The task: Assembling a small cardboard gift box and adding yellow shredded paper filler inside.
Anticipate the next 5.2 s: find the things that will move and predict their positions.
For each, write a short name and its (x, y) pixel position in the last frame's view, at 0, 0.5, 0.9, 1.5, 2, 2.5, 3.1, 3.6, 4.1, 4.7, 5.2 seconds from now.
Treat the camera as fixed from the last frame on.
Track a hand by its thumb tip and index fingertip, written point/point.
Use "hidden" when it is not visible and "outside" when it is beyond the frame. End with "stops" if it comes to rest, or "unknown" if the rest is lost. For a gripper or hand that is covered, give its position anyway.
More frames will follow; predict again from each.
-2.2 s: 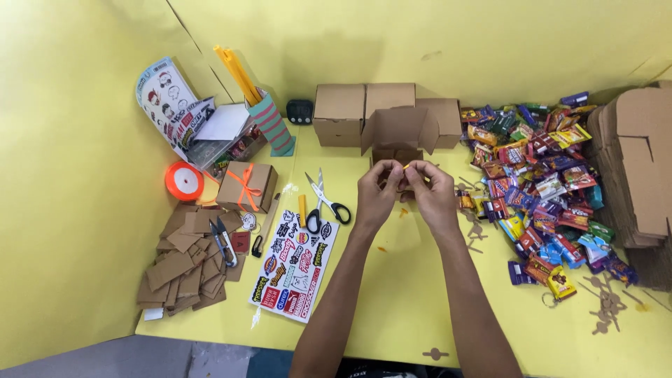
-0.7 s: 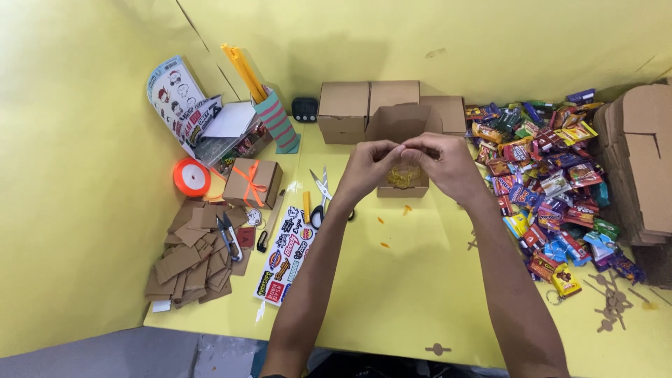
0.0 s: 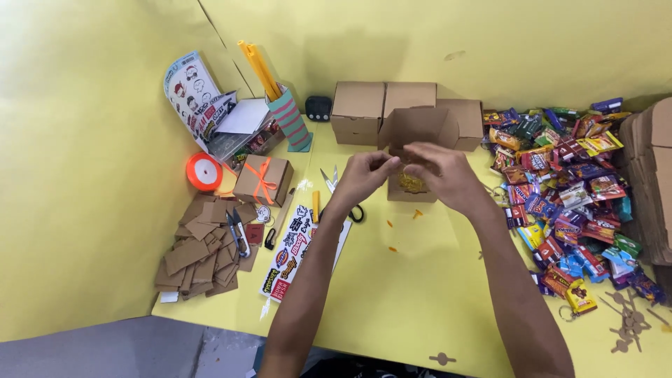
folded yellow paper strip: (399, 159) (409, 161) (412, 161) (392, 162) (416, 167) (410, 173) (402, 166) stops
left hand: (399, 160)/(402, 166) (395, 171)/(407, 162) (400, 166)/(407, 163) (393, 166)/(389, 158) (405, 171)/(404, 161) (407, 176)/(408, 158) (400, 168)/(406, 152) (401, 169)/(404, 156) (403, 180)/(408, 161) (405, 173)/(410, 170) (406, 168)/(406, 166)
right hand: (408, 164)/(404, 151) (415, 159)/(408, 159) (427, 155)/(419, 154) (444, 156)/(431, 146) (429, 160)/(422, 157) (414, 172)/(407, 168) (413, 171)/(410, 147) (419, 155)/(415, 146) (419, 157)/(412, 156) (407, 168)/(402, 148) (408, 161)/(404, 164)

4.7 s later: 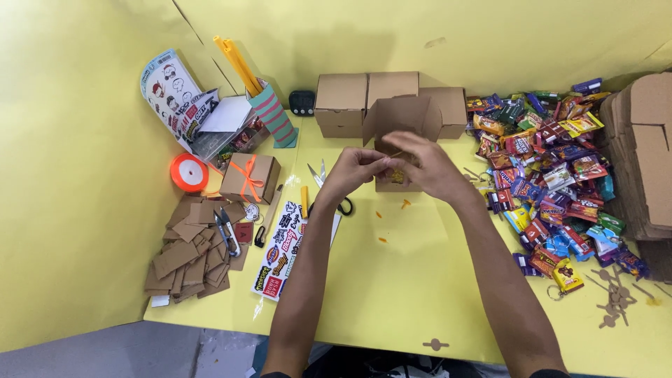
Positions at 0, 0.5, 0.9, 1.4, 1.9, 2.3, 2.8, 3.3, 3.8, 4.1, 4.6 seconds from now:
folded yellow paper strip: (393, 158) (390, 158) (373, 140) (399, 142) (385, 153) (384, 153) (386, 153) (385, 153) (385, 152) (371, 142) (390, 145)
left hand: (388, 163)/(394, 160) (390, 158)/(390, 156) (371, 146)/(373, 147) (403, 147)/(409, 146) (384, 152)/(389, 158) (377, 155)/(381, 165) (378, 153)/(380, 164) (387, 156)/(391, 161) (377, 150)/(378, 153) (367, 141)/(368, 144) (376, 150)/(381, 163)
right hand: (390, 158)/(385, 138) (391, 150)/(387, 154) (417, 137)/(411, 138) (401, 131)/(396, 137) (385, 161)/(378, 154) (401, 146)/(400, 132) (404, 143)/(398, 143) (389, 157)/(382, 153) (406, 145)/(399, 145) (407, 141)/(402, 143) (422, 132)/(418, 133)

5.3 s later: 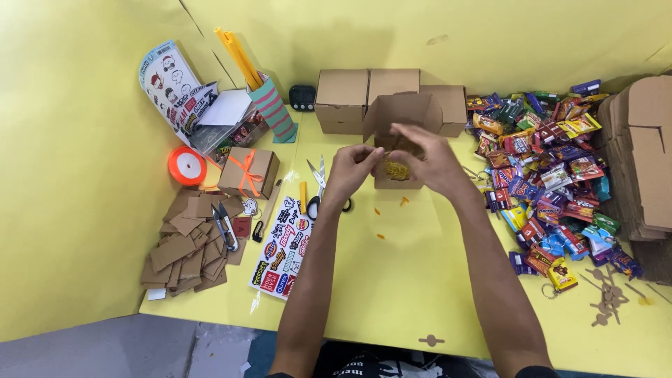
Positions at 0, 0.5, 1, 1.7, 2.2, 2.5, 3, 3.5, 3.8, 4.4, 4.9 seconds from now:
folded yellow paper strip: (382, 151) (402, 144) (391, 148) (379, 153) (383, 151) (391, 151) (390, 140) (384, 142) (398, 151) (393, 148) hidden
left hand: (383, 151)/(384, 157) (367, 144)/(365, 150) (376, 151)/(383, 160) (376, 151)/(380, 160) (373, 152)/(375, 159) (373, 147)/(375, 141) (365, 148)/(369, 153) (349, 138)/(351, 140) (389, 145)/(386, 144) (379, 132)/(382, 127) (356, 132)/(363, 131)
right hand: (391, 150)/(392, 127) (410, 141)/(401, 141) (412, 131)/(410, 137) (390, 152)/(394, 123) (406, 140)/(400, 137) (402, 143)/(396, 140) (417, 130)/(411, 133) (414, 144)/(411, 144) (407, 165)/(406, 164) (408, 161)/(402, 158) (377, 212)/(380, 212)

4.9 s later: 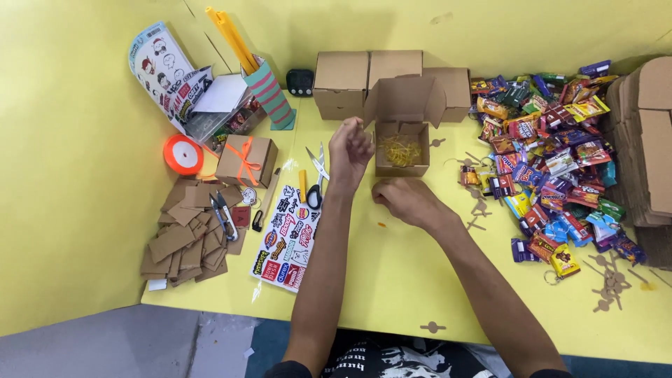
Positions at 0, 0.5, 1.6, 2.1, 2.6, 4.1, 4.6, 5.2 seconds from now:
folded yellow paper strip: (376, 197) (375, 194) (392, 141) (387, 136) (386, 137) (407, 117) (373, 141) (343, 128)
left hand: (355, 120)/(362, 120) (362, 133)/(368, 135) (390, 143)/(390, 140) (384, 139)/(384, 136) (380, 139)/(382, 137) (402, 121)/(413, 123) (384, 139)/(390, 145) (351, 128)/(354, 131)
right hand: (377, 202)/(380, 202) (376, 194)/(377, 195) (397, 140)/(394, 139) (393, 134)/(388, 134) (394, 131)/(391, 132) (415, 100)/(412, 105) (392, 127)/(391, 104) (409, 128)/(401, 128)

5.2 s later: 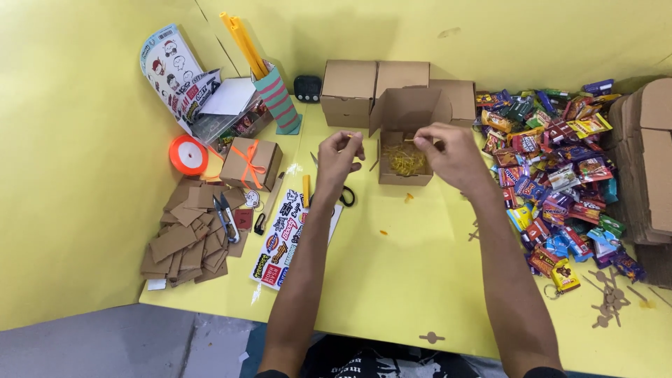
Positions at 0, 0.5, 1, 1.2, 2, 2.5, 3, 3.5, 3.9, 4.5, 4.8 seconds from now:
folded yellow paper strip: (352, 135) (383, 140) (387, 144) (390, 147) (404, 138) (393, 146) stops
left hand: (360, 136)/(363, 138) (394, 143)/(392, 146) (395, 146)/(390, 154) (397, 148)/(391, 159) (399, 142)/(404, 148) (394, 151)/(402, 153) (397, 151)/(399, 155) (396, 153)/(399, 155) (392, 154)/(393, 155) (388, 147)/(389, 147) (395, 146)/(396, 148)
right hand: (418, 138)/(410, 138) (407, 154)/(407, 150) (395, 150)/(390, 143) (396, 148)/(391, 149) (432, 122)/(427, 123) (395, 150)/(392, 145) (407, 142)/(407, 144) (398, 152)/(395, 149) (404, 150)/(405, 126) (410, 150)/(400, 143) (410, 150)/(400, 144)

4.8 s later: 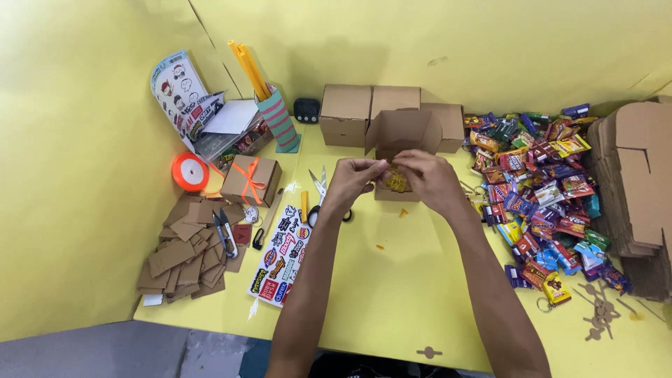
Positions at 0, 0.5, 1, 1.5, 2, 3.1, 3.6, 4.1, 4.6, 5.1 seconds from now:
right hand: (402, 166)/(393, 161) (397, 168)/(383, 161) (390, 163)/(386, 162) (393, 152)/(391, 162) (392, 151)/(391, 159) (390, 169)/(380, 157) (407, 148)/(402, 152) (398, 164)/(392, 159) (412, 157)/(409, 149) (391, 164)/(387, 160)

